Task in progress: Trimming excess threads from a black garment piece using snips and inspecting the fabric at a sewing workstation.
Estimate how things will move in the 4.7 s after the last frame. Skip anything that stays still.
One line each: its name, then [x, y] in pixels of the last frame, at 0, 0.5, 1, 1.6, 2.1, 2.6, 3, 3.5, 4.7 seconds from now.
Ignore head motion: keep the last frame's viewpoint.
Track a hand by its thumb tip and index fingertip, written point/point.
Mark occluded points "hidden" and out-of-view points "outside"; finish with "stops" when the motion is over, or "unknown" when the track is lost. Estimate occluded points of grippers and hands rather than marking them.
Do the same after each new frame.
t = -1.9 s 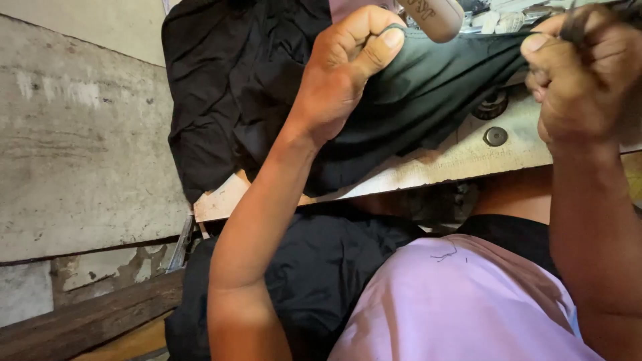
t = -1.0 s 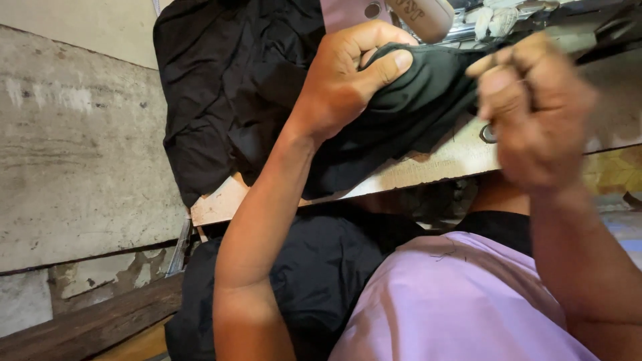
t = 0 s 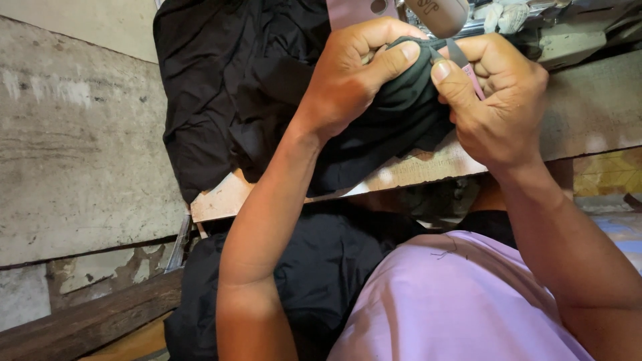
black garment piece: [386, 122] [388, 123] [389, 120] [389, 123] [388, 126] [389, 122] [388, 122] [389, 123] [385, 140]
pink thread snips: [468, 72] [469, 71] [478, 71] [469, 72] [469, 69] [463, 79] [462, 77] [460, 75] [527, 40]
left hand: [416, 49]/[428, 48] [418, 51]/[430, 55] [411, 49]/[427, 49] [418, 50]/[433, 52] [419, 53]/[431, 57] [413, 50]/[426, 51] [414, 48]/[429, 52] [419, 52]/[429, 55] [438, 97]/[434, 86]
right hand: [438, 60]/[441, 64] [440, 59]/[443, 69] [446, 63]/[447, 57] [438, 64]/[442, 60] [437, 59]/[444, 60] [437, 67]/[445, 80] [435, 66]/[446, 79] [437, 62]/[444, 77] [481, 52]/[487, 72]

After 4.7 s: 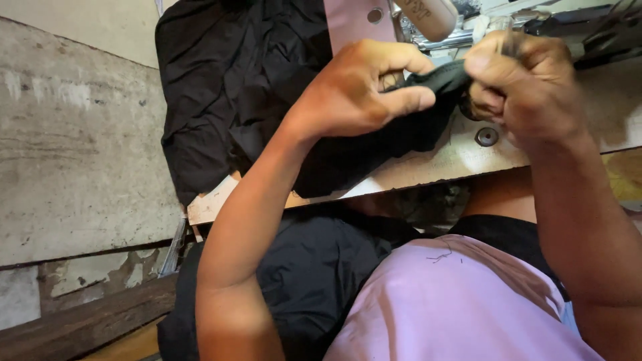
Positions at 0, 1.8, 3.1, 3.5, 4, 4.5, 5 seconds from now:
black garment piece: [381, 140] [390, 116] [384, 124] [383, 122] [387, 124] [385, 131] [378, 140]
pink thread snips: [512, 48] hidden [469, 75] [509, 33] [545, 47] [579, 60] [550, 71]
left hand: [431, 99]/[428, 89] [411, 49]/[402, 65] [418, 57]/[422, 68] [417, 60]/[418, 70] [416, 72]/[423, 71] [424, 82]/[415, 90] [433, 83]/[423, 95]

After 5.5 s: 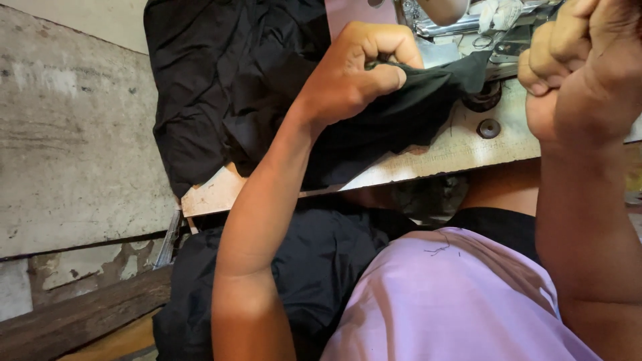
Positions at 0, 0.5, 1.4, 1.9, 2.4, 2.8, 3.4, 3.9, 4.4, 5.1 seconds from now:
pink thread snips: [528, 75] [498, 86] [615, 59] [502, 58] [481, 77] [477, 76] [486, 67] [464, 80] [486, 70] [492, 72]
left hand: [399, 80]/[402, 85] [423, 74]/[411, 83] [427, 69]/[427, 78] [416, 66]/[409, 70] [420, 59]/[420, 63] [423, 61]/[421, 67] [427, 60]/[420, 66] [427, 64]/[419, 71] [427, 64]/[416, 71] [418, 61]/[413, 67]
right hand: outside/[585, 35] [460, 62]/[462, 72] [533, 35]/[533, 57] [462, 36]/[467, 49] [442, 69]/[459, 56] [433, 68]/[451, 54] [448, 54]/[463, 46] [430, 67]/[447, 63] [448, 64]/[456, 43] [444, 53]/[455, 30]

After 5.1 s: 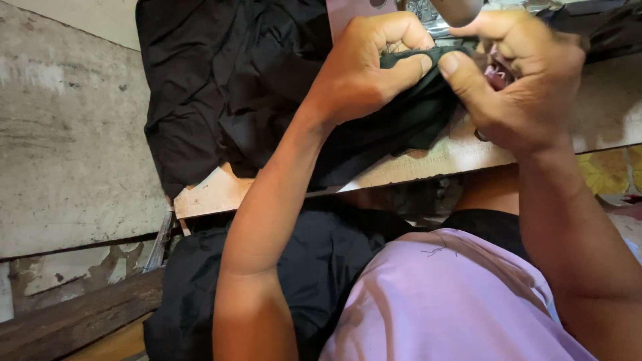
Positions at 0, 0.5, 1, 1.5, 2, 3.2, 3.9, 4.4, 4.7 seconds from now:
pink thread snips: [497, 72] [521, 46] [471, 78] [490, 76] [487, 66] [462, 80] [464, 67] [472, 60] [491, 96]
left hand: [425, 60]/[420, 66] [430, 64]/[419, 68] [421, 71]/[429, 69] [408, 68]/[417, 66] [415, 64]/[412, 68] stops
right hand: [449, 52]/[461, 30] [501, 11]/[518, 38] [436, 52]/[437, 51] [451, 48]/[458, 48] [453, 46]/[466, 37] [436, 69]/[441, 93] [444, 64]/[440, 85] [454, 59]/[442, 80] [470, 93]/[466, 106]

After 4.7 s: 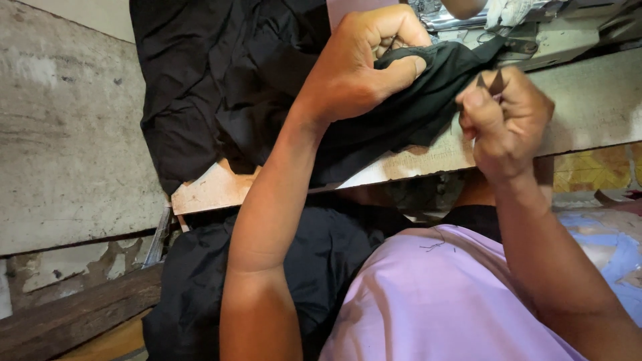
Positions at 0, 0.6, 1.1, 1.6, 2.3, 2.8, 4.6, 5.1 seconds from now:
black garment piece: [386, 122] [386, 127] [386, 127] [386, 114] [364, 116] [364, 116] [258, 107] [342, 125]
pink thread snips: [494, 92] [506, 97] [499, 69] [517, 54] [544, 91] [534, 102] [583, 140] [583, 140]
left hand: [415, 60]/[414, 64] [416, 60]/[413, 65] [415, 63]/[416, 66] [401, 54]/[414, 52] [278, 15]/[273, 24] [253, 248]/[259, 252] unknown
right hand: [472, 89]/[468, 103] [481, 92]/[476, 105] [451, 50]/[457, 60] [468, 32]/[477, 43] [500, 73]/[507, 63] [495, 96]/[495, 101] [344, 211]/[332, 214] [402, 85]/[406, 80]

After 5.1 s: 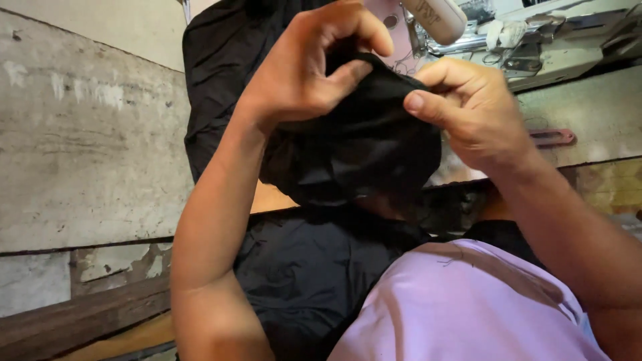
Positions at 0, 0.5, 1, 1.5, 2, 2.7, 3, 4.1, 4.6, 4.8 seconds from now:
black garment piece: [356, 135] [369, 143] [373, 150] [377, 140] [376, 136] [387, 143] [392, 149] [397, 147] [400, 147] [398, 153]
left hand: [364, 64]/[380, 54] [380, 71]/[385, 73] [379, 71]/[378, 83] [389, 75]/[376, 73] [380, 44]/[371, 55] [413, 86]/[408, 85] [413, 99]/[407, 93] [368, 92]/[374, 100] [383, 98]/[387, 107] [386, 102]/[392, 109]
right hand: [408, 99]/[412, 95] [414, 86]/[421, 98] [410, 85]/[415, 85] [441, 73]/[446, 87] [426, 97]/[419, 68] [437, 77]/[430, 88] [437, 72]/[433, 92] [553, 22]/[532, 47] [446, 86]/[447, 98] [497, 87]/[486, 106]

